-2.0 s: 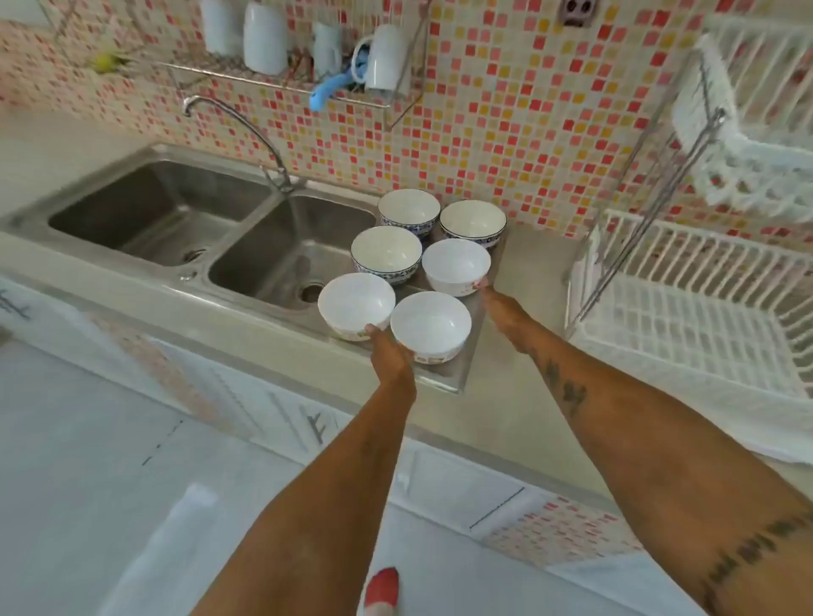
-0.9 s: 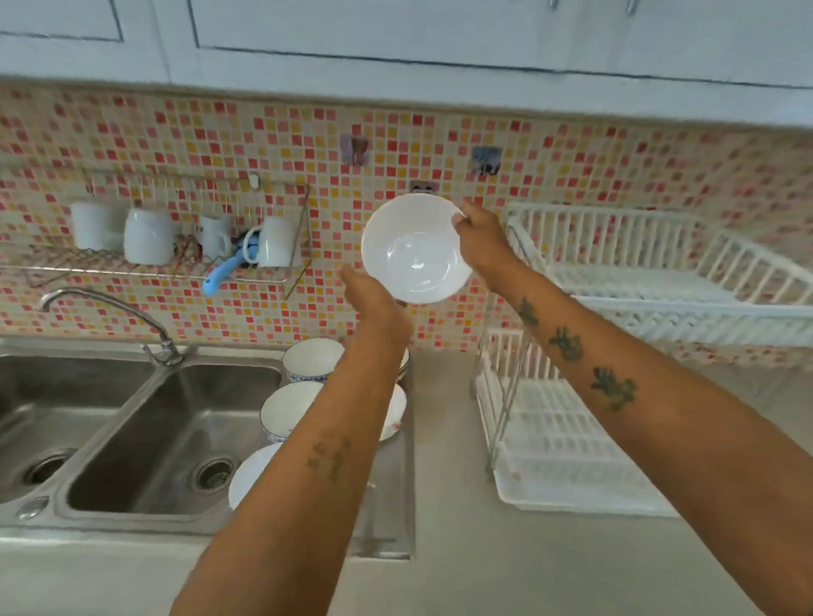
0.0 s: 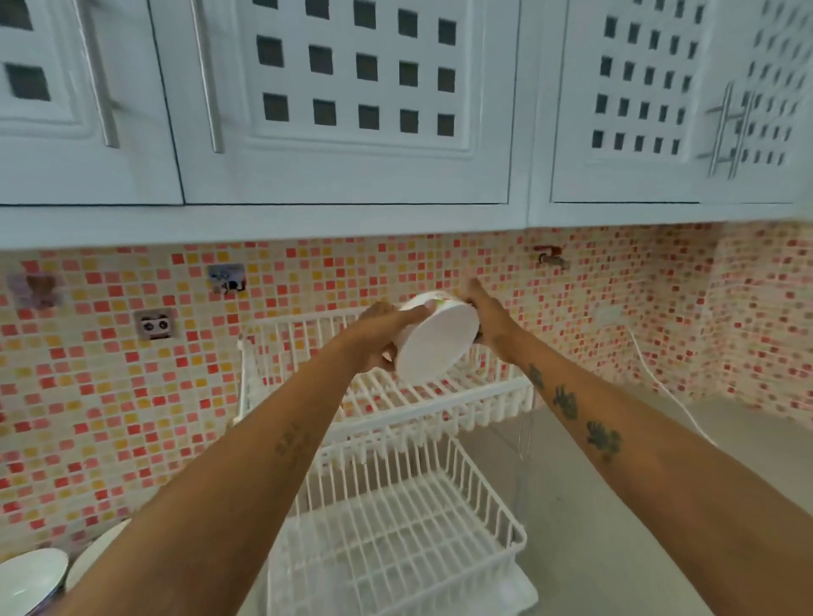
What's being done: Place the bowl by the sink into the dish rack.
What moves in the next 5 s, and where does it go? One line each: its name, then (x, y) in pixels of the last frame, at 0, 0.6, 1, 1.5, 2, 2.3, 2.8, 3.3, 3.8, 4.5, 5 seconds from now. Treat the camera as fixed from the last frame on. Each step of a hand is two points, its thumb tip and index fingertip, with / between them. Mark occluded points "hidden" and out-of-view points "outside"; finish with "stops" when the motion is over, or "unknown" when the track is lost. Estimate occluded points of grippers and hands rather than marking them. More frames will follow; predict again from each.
white bowl with floral print: (436, 338) (458, 363) (454, 360) (446, 380) stops
white bowl with red print: outside outside outside outside outside outside outside outside outside (390, 312) (443, 329)
left hand: (436, 306)/(418, 320) (461, 392)/(436, 345) (463, 383)/(428, 336) (214, 329)/(234, 340) outside outside outside outside outside (368, 272)/(369, 298) (444, 366)/(437, 305)
right hand: (467, 276)/(441, 306) (453, 339)/(447, 335) (451, 335)/(449, 324) (263, 306)/(268, 324) outside outside outside outside (1, 370)/outside (434, 277)/(413, 286) (450, 286)/(447, 301)

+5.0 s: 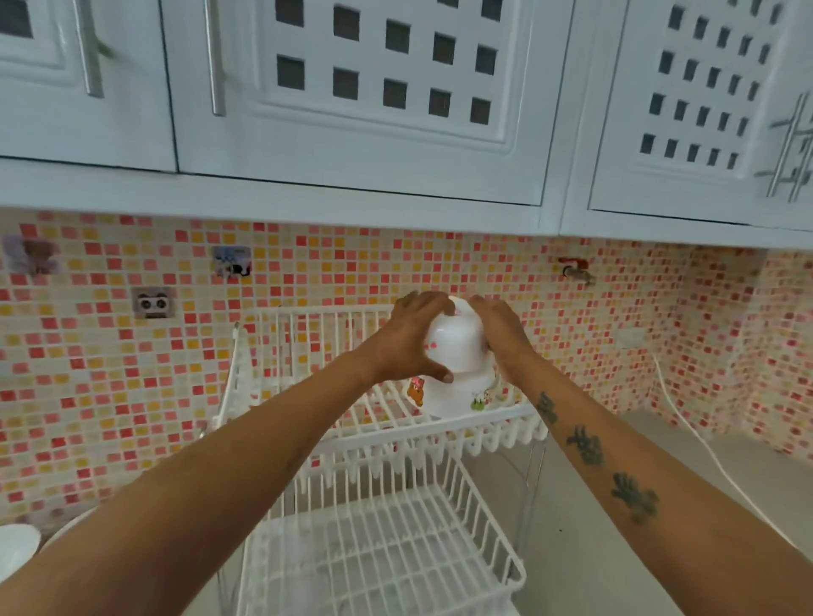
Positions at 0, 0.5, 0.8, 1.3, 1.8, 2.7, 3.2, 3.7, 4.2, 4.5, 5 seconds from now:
white bowl with red print: (455, 339) (461, 361) (456, 373) (455, 376) (448, 388) stops
white bowl with cartoon bears: outside outside outside outside outside outside outside (26, 561) (123, 330) (320, 305) (457, 311)
left hand: (452, 380)/(451, 312) (461, 400)/(450, 334) (451, 343)/(410, 316) (440, 343)/(403, 335) (234, 293)/(240, 305) outside outside outside (78, 309)/(138, 322) (293, 279)/(321, 298) (462, 326)/(434, 282)
right hand: (467, 292)/(462, 309) (472, 329)/(476, 324) (473, 346)/(472, 341) (478, 345)/(475, 346) (260, 287)/(256, 319) (69, 581)/(91, 574) outside/(99, 593) (90, 521)/(89, 497) (193, 295)/(182, 287) (356, 266)/(351, 271) (502, 268)/(474, 304)

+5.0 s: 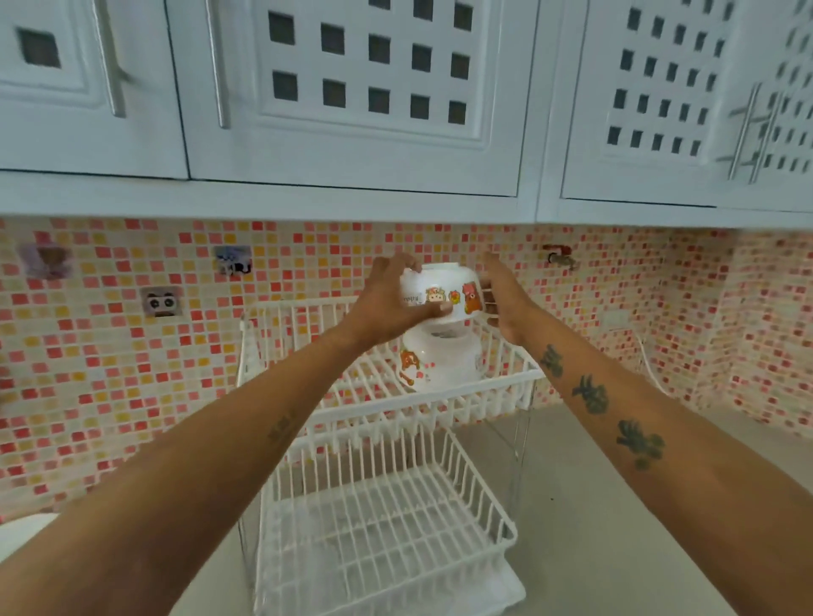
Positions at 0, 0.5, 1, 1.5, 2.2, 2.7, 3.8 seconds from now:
white bowl with cartoon bears: (442, 293) (442, 325) (439, 349) (440, 350) (444, 344) stops
left hand: (448, 307)/(422, 269) (459, 337)/(427, 287) (433, 319)/(410, 315) (430, 314)/(408, 317) (49, 294)/(84, 319) outside outside
right hand: (482, 254)/(459, 288) (464, 301)/(463, 315) (462, 317)/(461, 330) (465, 313)/(460, 323) (125, 279)/(133, 315) outside outside

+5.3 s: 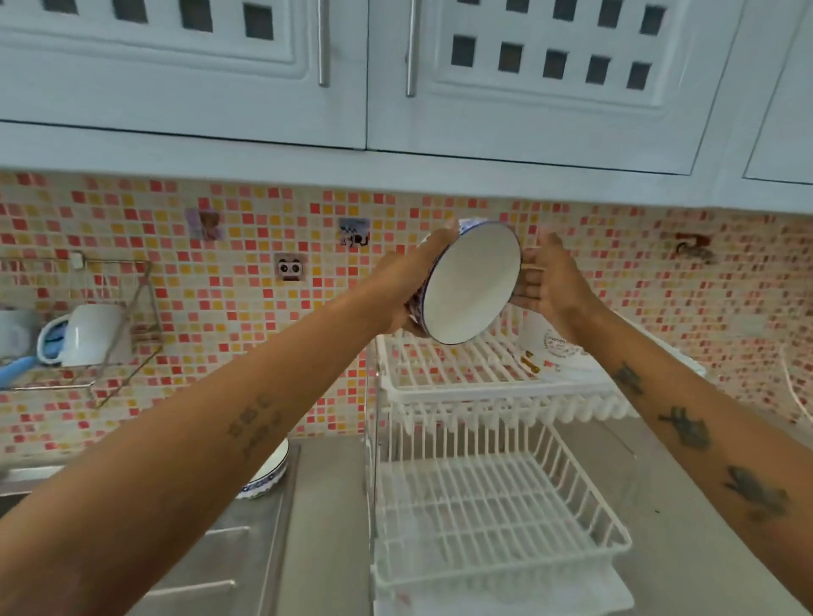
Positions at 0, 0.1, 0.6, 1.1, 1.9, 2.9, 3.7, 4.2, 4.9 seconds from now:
blue floral ceramic bowl: (467, 281) (464, 292) (463, 342) (461, 352) (451, 363) stops
blue banded ceramic bowl: (267, 470) (267, 470) (267, 470) (267, 470) (267, 470) (267, 470) (251, 445) (189, 354) (412, 267)
left hand: (456, 228)/(454, 272) (474, 248)/(445, 284) (480, 374)/(444, 314) (464, 389)/(446, 309) (204, 328)/(215, 352) (220, 462)/(226, 491) (232, 458)/(234, 455) (159, 336)/(217, 352) (359, 220)/(406, 258)
right hand: (539, 234)/(502, 260) (526, 240)/(493, 282) (474, 311)/(470, 325) (475, 333)/(473, 331) (212, 309)/(211, 316) (260, 451)/(292, 447) (277, 456)/(289, 432) (246, 347)/(239, 307) (470, 201)/(441, 218)

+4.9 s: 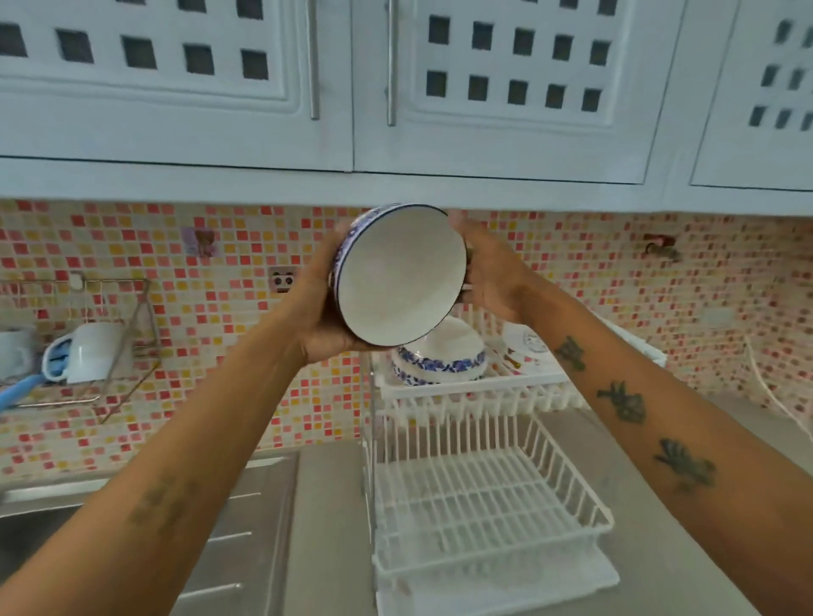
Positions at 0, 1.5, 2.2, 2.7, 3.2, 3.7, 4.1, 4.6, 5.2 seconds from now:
blue banded ceramic bowl: (399, 274) (445, 338) (443, 345) (443, 355) stops
blue patterned ceramic bowl: (165, 484) (165, 484) (165, 484) (165, 484) (165, 484) (165, 484) (165, 483) (180, 462) (190, 344)
left hand: (350, 235)/(393, 267) (470, 348)/(414, 298) (469, 324)/(407, 297) (297, 282)/(311, 302) (53, 398)/(88, 445) (95, 476)/(113, 511) (142, 508)/(135, 493) (153, 490)/(146, 473) (133, 312)/(201, 326)
right hand: (448, 215)/(423, 230) (451, 306)/(448, 306) (451, 308)/(447, 300) (359, 260)/(355, 276) (119, 381)/(125, 395) (176, 462)/(201, 467) (184, 490)/(207, 477) (205, 475)/(220, 454) (258, 342)/(248, 301)

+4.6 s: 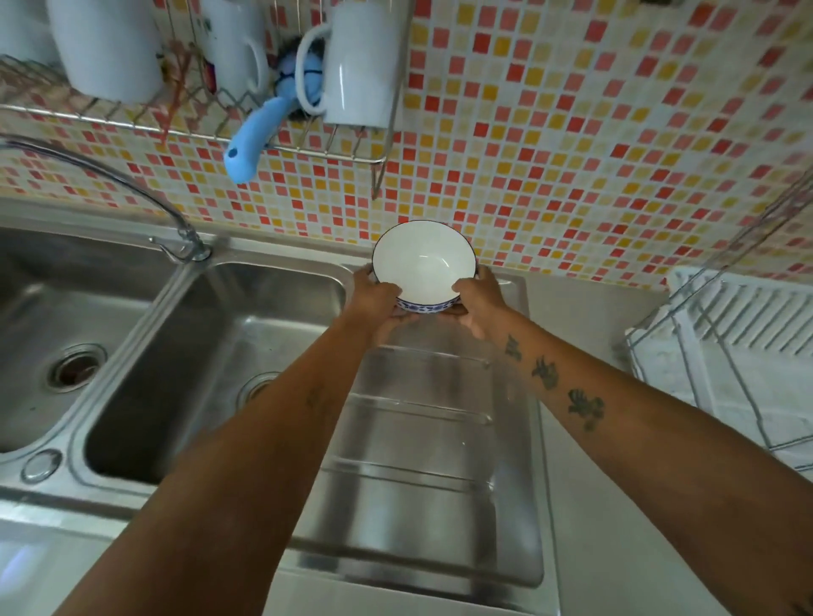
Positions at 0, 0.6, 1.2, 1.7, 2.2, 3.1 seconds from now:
blue patterned ceramic bowl: (424, 265) outside hidden outside outside outside
left hand: (402, 293)/(384, 267) outside unknown
right hand: (453, 290)/(461, 265) outside unknown

